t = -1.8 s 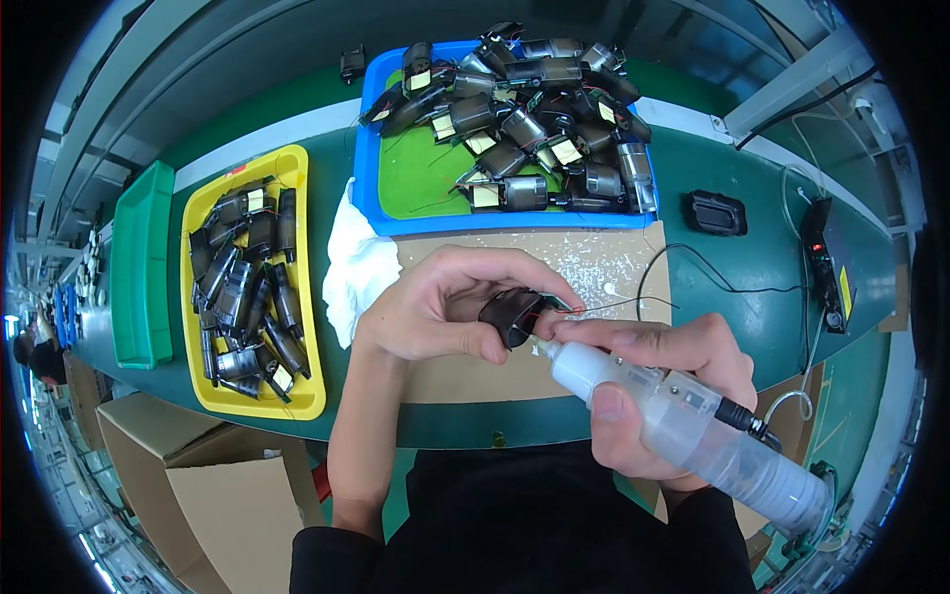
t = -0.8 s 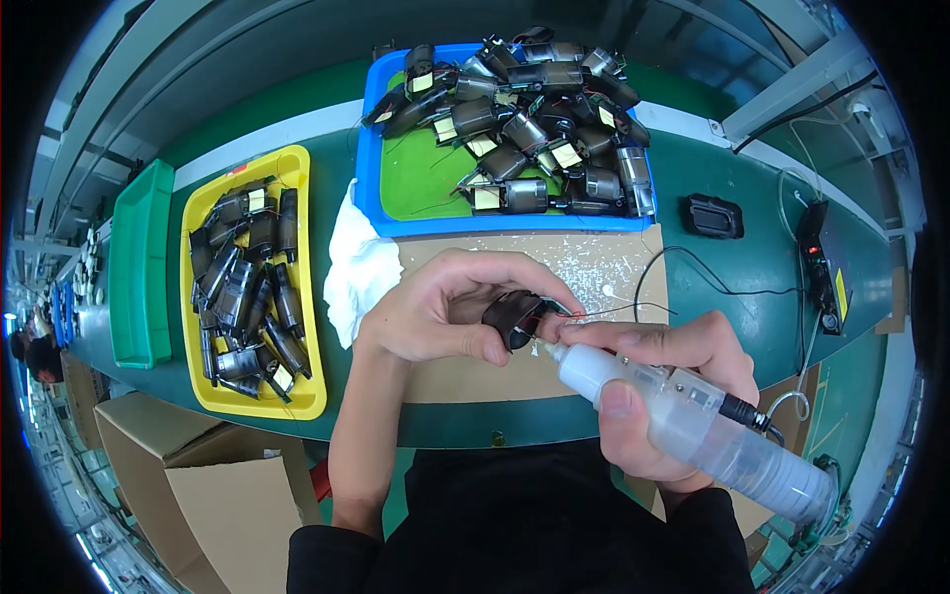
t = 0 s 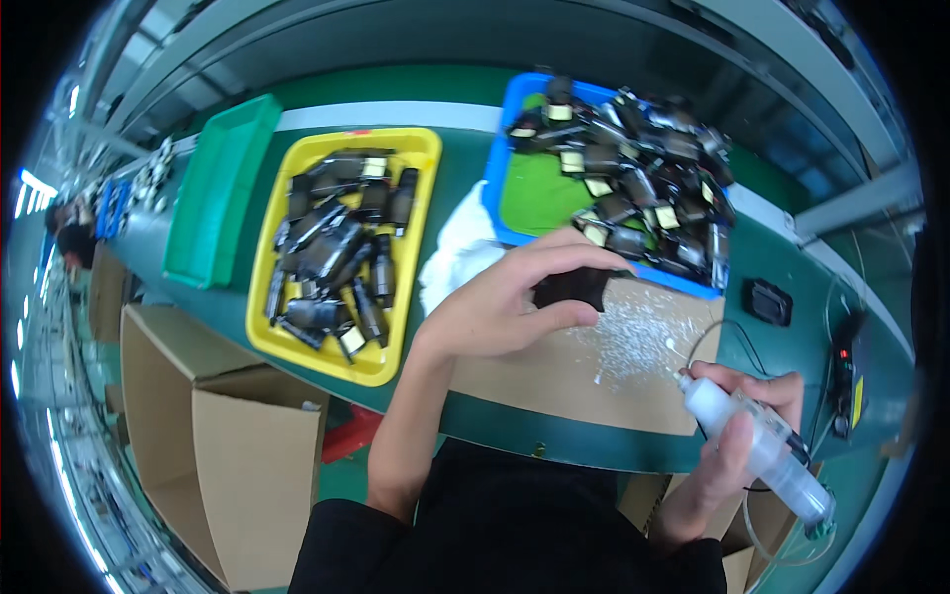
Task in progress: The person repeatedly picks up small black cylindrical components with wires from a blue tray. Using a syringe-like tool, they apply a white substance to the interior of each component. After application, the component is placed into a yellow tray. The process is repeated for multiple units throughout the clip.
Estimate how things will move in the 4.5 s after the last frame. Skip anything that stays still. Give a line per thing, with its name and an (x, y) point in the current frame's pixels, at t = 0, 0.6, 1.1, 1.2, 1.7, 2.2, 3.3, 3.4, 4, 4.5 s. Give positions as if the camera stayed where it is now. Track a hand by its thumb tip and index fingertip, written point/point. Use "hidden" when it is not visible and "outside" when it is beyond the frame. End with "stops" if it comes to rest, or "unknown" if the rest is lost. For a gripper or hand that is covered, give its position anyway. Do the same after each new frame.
glue syringe dispenser: (754, 445) (711, 390) (704, 402) (708, 399) (714, 394) (713, 390) (729, 465) (725, 470) (645, 591) (679, 502)
black component with wires and yellow label: hidden (714, 113) (715, 118) (703, 118) (610, 126) (565, 198) stops
white cloth: (460, 252) (460, 252) (460, 252) (460, 252) (460, 252) (472, 241) (502, 293) (524, 301) (527, 365) (517, 295)
left hand: (597, 331)/(620, 270) (530, 96)/(518, 75) (708, 118)/(690, 100) (714, 134)/(697, 110) (613, 154)/(586, 117) (476, 280)/(459, 248) (524, 331)/(533, 297) (528, 335)/(540, 301) (512, 390)/(541, 347) (503, 336)/(498, 301)
right hand: (734, 405)/(746, 379) (669, 359)/(680, 356) (666, 366)/(680, 363) (667, 369)/(679, 363) (668, 363)/(677, 357) (672, 360)/(682, 357) (664, 429)/(686, 398) (665, 438)/(691, 406) (572, 552)/(629, 538) (607, 468)/(647, 436)

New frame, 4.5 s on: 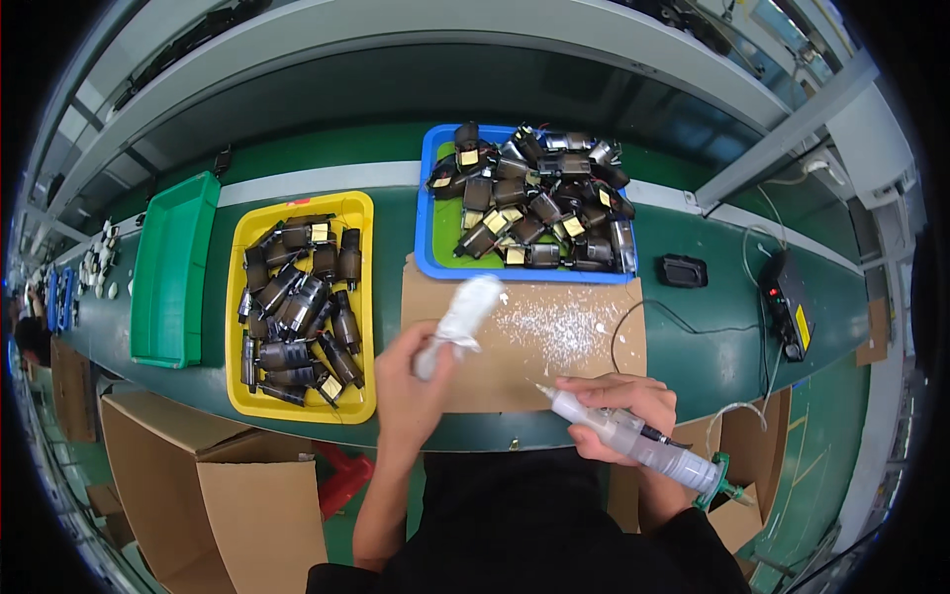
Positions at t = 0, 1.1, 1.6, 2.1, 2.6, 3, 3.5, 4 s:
glue syringe dispenser: (635, 441) (791, 296) (758, 281) (748, 286) (744, 281) (739, 278) stops
black component with wires and yellow label: (485, 232) (557, 151) (614, 226) (608, 243) (600, 244) (592, 244) stops
white cloth: (462, 319) (487, 322) stops
left hand: (458, 356)/(446, 329) (525, 125)/(569, 109) (610, 211)/(620, 208) (603, 238)/(625, 234) (597, 239)/(622, 236) (595, 251)/(623, 237) (579, 267)/(625, 229) (579, 262)/(619, 231)
right hand: (568, 431)/(591, 399) (767, 279)/(761, 243) (746, 281)/(740, 241) (722, 278)/(721, 247) (725, 272)/(717, 243) (716, 259)/(726, 244) (707, 261)/(727, 238) (702, 254)/(720, 240)

